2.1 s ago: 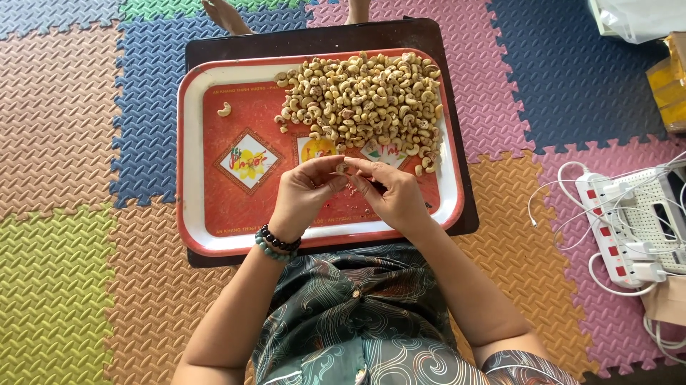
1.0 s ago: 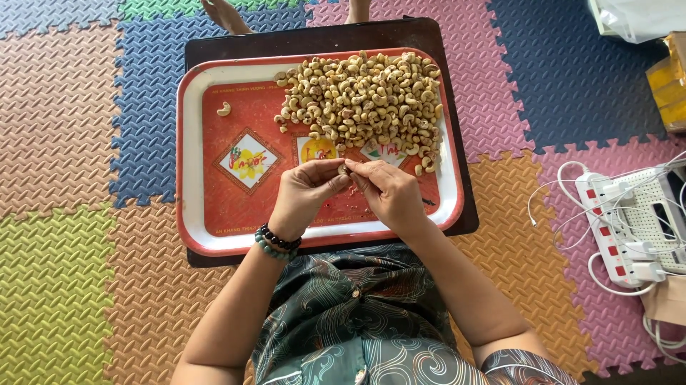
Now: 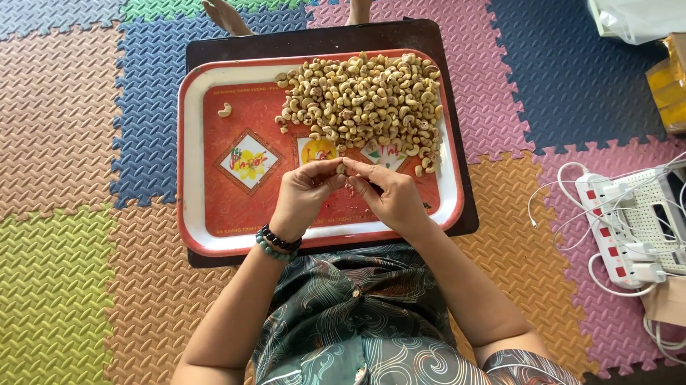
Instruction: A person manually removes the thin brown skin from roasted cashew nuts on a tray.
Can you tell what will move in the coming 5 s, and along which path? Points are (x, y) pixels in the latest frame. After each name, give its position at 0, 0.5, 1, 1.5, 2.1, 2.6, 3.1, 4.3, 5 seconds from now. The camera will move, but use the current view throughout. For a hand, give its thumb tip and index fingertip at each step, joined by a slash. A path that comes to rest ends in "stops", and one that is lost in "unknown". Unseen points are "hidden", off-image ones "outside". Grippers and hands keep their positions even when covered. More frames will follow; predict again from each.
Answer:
left hand: (343, 177)/(340, 159) (343, 175)/(342, 160) (332, 164)/(340, 151) stops

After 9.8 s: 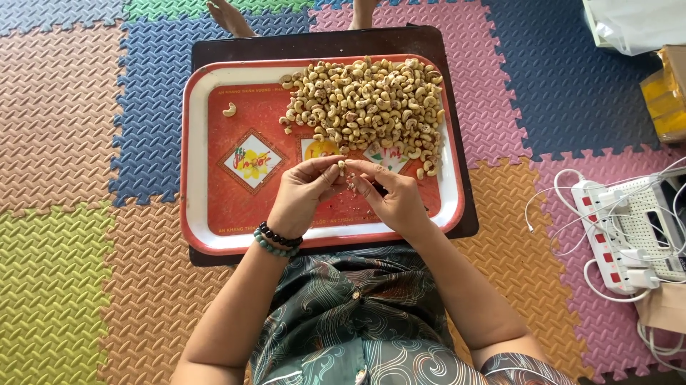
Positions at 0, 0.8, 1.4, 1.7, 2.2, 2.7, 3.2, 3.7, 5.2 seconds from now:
left hand: (334, 166)/(338, 157) (337, 169)/(342, 168) (336, 170)/(343, 166) (337, 171)/(343, 168) (339, 169)/(344, 165) (337, 170)/(340, 162) (335, 162)/(341, 161) (345, 171)/(349, 160) (242, 109)/(241, 110)
right hand: (351, 179)/(345, 160) (351, 174)/(341, 162) (352, 176)/(347, 159) (351, 175)/(342, 163) (351, 178)/(346, 162) (359, 172)/(350, 161) (355, 172)/(347, 164) (351, 175)/(346, 158) (363, 171)/(354, 160)

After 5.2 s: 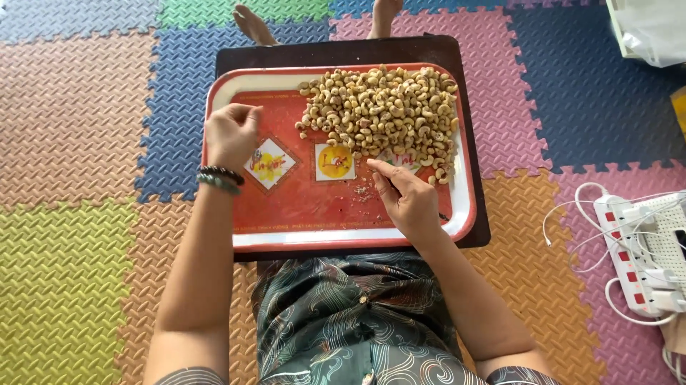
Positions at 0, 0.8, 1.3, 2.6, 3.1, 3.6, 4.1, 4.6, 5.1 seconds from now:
broken cashew piece: hidden hidden (368, 173) (365, 185) (361, 175) (364, 175) (361, 178) (351, 172) (354, 175)
left hand: (260, 112)/(258, 113) (313, 137)/(311, 130) (364, 180)/(366, 172) (358, 187)/(359, 182) (352, 178)/(357, 170) (356, 184)/(358, 172) (354, 181)/(357, 172) (342, 170)/(346, 166) (346, 177)/(349, 167)
right hand: (375, 175)/(367, 163) (372, 177)/(376, 151) (369, 179)/(382, 148) (368, 193)/(378, 144) (363, 181)/(375, 145) (369, 177)/(379, 143) (363, 184)/(370, 152) (360, 183)/(354, 165) (362, 180)/(354, 168)

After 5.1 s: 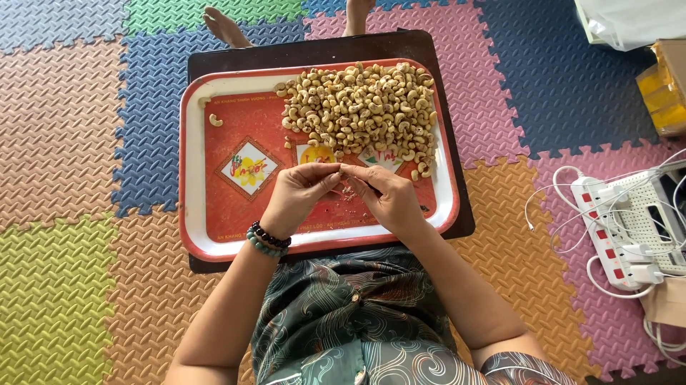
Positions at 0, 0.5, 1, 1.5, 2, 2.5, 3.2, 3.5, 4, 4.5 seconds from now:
small cashew piece: (287, 145) (287, 145) hidden hidden hidden (343, 162) (303, 147) (285, 140) (254, 128) (254, 128)
tiny cashew fragment: (287, 139) (287, 139) (287, 139) (287, 139) (287, 139) (287, 139) (287, 139) (309, 149) (347, 166) (350, 171)
left hand: (334, 177)/(337, 167) (336, 172)/(340, 170) (296, 143)/(301, 148) (285, 149)/(291, 144) (297, 149)/(297, 142) (337, 159)/(343, 158) (269, 127)/(272, 124) (287, 139)/(288, 134) (342, 172)/(342, 163) (344, 176)/(343, 166)

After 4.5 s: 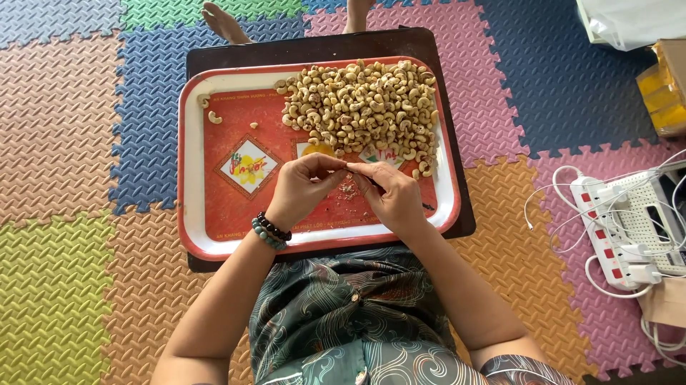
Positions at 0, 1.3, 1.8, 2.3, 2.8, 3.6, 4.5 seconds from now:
curved cashew nut: (287, 120) (287, 120) (287, 120) (287, 121) (341, 163) (344, 168) (343, 174)
left hand: (342, 174)/(341, 164) (344, 178)/(326, 149) (275, 134)/(276, 126) (286, 127)/(284, 118) (329, 163)/(336, 152) (345, 178)/(344, 156) (342, 177)/(346, 169)
right hand: (351, 174)/(346, 166) (352, 175)/(348, 168) (356, 174)/(345, 166) (355, 177)/(344, 169) (357, 173)/(363, 143) (349, 178)/(349, 159) (355, 177)/(348, 168)

